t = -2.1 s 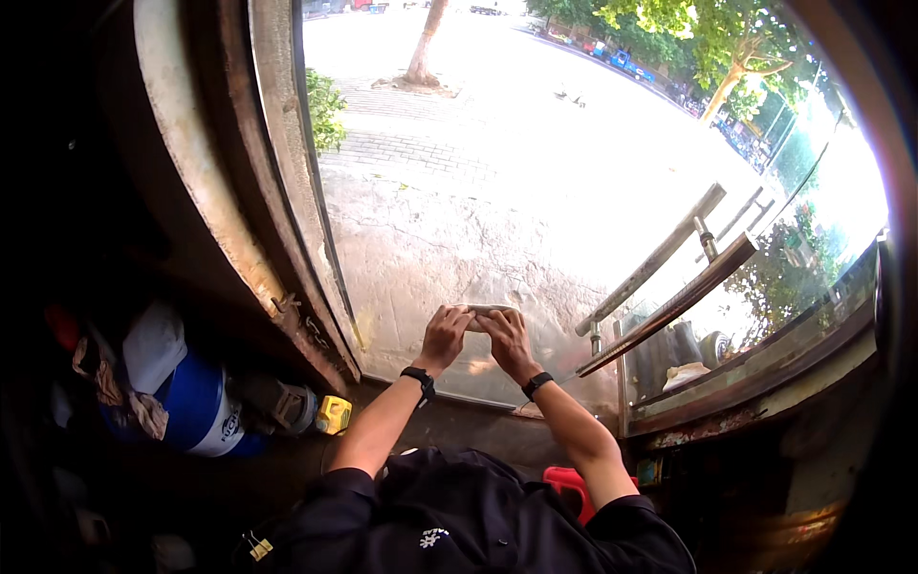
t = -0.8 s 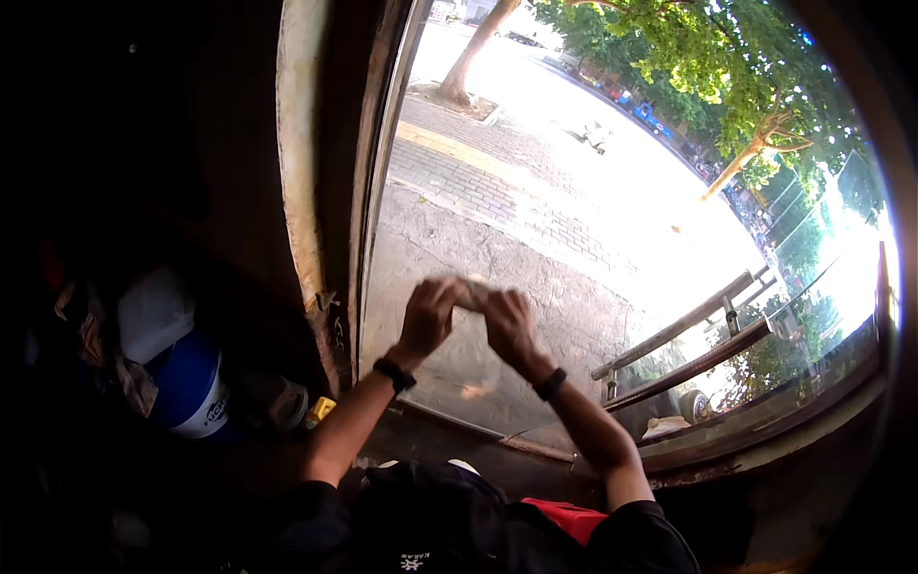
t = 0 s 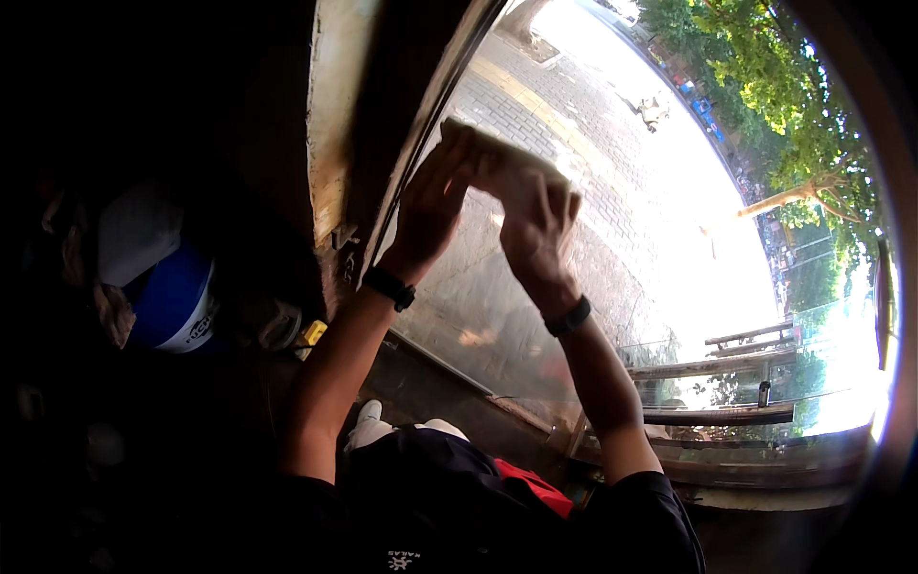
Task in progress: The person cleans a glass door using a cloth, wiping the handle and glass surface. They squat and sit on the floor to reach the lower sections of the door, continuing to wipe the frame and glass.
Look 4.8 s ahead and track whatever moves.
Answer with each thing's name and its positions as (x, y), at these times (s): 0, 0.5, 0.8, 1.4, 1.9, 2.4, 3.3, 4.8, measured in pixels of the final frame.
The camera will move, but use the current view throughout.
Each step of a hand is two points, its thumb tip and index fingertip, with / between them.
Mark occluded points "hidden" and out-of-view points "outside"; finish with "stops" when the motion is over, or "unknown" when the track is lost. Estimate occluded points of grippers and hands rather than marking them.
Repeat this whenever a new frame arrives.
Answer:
folded beige cloth: (505, 162) (497, 205) (488, 211) (469, 223) (604, 332) (610, 368) (408, 470) (80, 398)
left hand: (457, 188)/(483, 162) (471, 252)/(483, 219) unknown
right hand: (521, 213)/(508, 170) (502, 251)/(499, 234) unknown

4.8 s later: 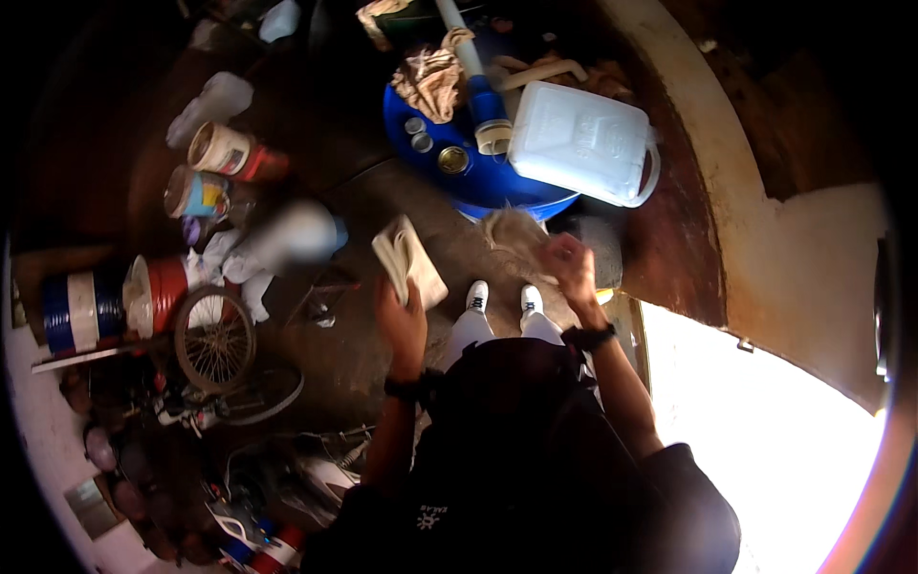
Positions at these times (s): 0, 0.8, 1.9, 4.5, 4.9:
folded beige cloth: (407, 261) (522, 217) stops
frayed gray-green rag: (514, 234) (628, 407) (832, 414) (797, 449) (794, 458)
left hand: (421, 293)/(408, 283) (571, 361)/(599, 328) (822, 399)/(841, 394) (780, 446)/(795, 448) (772, 456)/(787, 465)
right hand: (549, 264)/(556, 264) (603, 441)/(619, 429) (812, 441)/(827, 434) (772, 437)/(782, 441) (777, 467)/(782, 482)

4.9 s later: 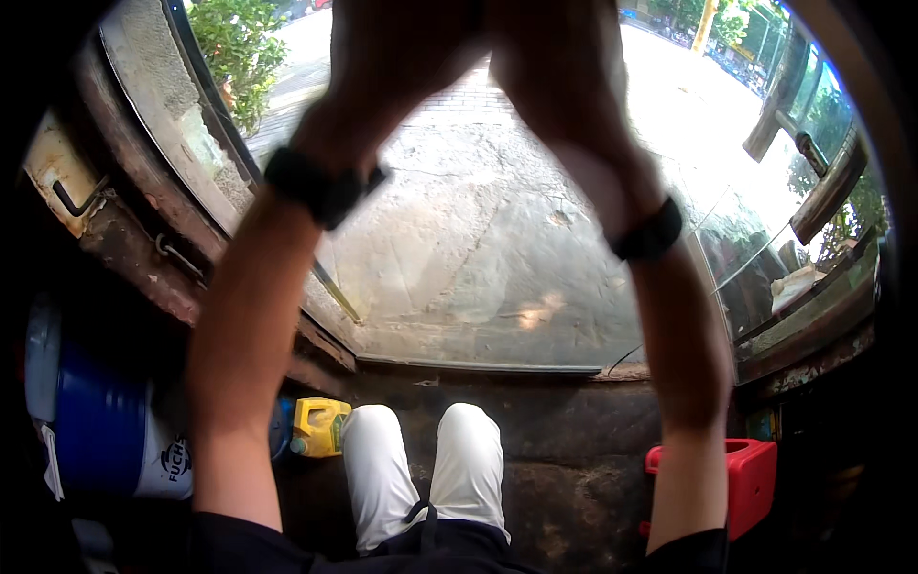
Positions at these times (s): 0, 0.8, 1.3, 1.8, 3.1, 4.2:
frayed gray-green rag: outside (552, 7) (592, 245) (796, 60) (801, 87) (851, 185)
left hand: (500, 71)/outside (609, 62)/outside (605, 299)/(633, 274) unknown
right hand: (488, 15)/outside (827, 126)/(826, 142) (825, 120)/(822, 137) (810, 140)/(815, 141) (827, 130)/(828, 143) unknown

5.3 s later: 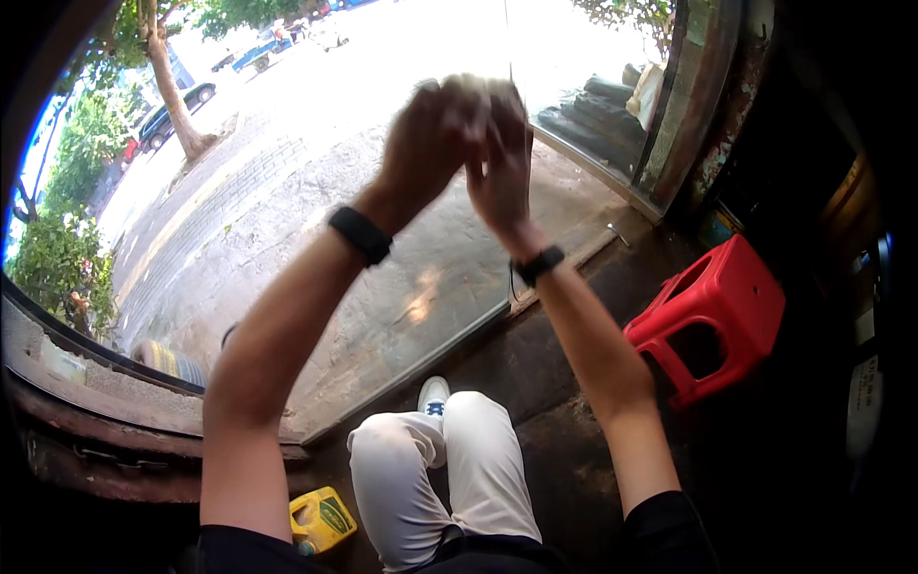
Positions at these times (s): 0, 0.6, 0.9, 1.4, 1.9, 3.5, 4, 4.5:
frayed gray-green rag: (476, 103) (510, 222) (514, 290) (502, 275) hidden hidden (464, 266) (454, 335)
left hand: (466, 131)/(477, 105) (490, 249)/(512, 229) (510, 317)/(527, 299) (492, 298)/(501, 279) unknown
right hand: (466, 144)/(477, 107) (487, 256)/(503, 226) (498, 313)/(518, 295) (464, 298)/(484, 280) (347, 156)/(364, 92) (283, 81)/(283, 27) (423, 305)/(462, 278) (423, 349)/(456, 329)

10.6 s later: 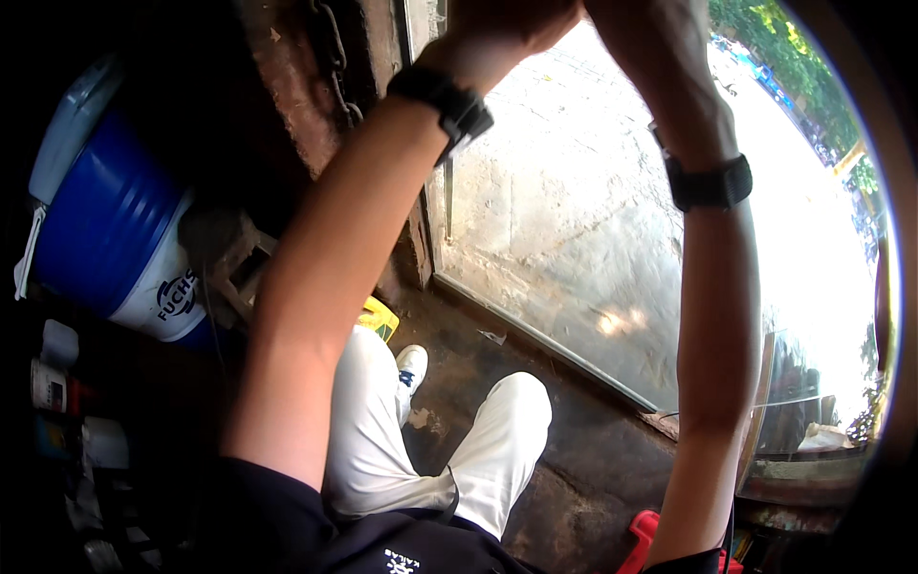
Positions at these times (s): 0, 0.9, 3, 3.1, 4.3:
frayed gray-green rag: hidden (430, 242) (453, 295) (453, 298) (558, 352)
left hand: outside (478, 275)/(448, 258) (494, 326)/(470, 305) (497, 330)/(474, 309) (564, 379)/(563, 369)
right hand: outside (443, 282)/(423, 258) (473, 325)/(455, 306) (476, 328)/(461, 310) (570, 379)/(565, 367)

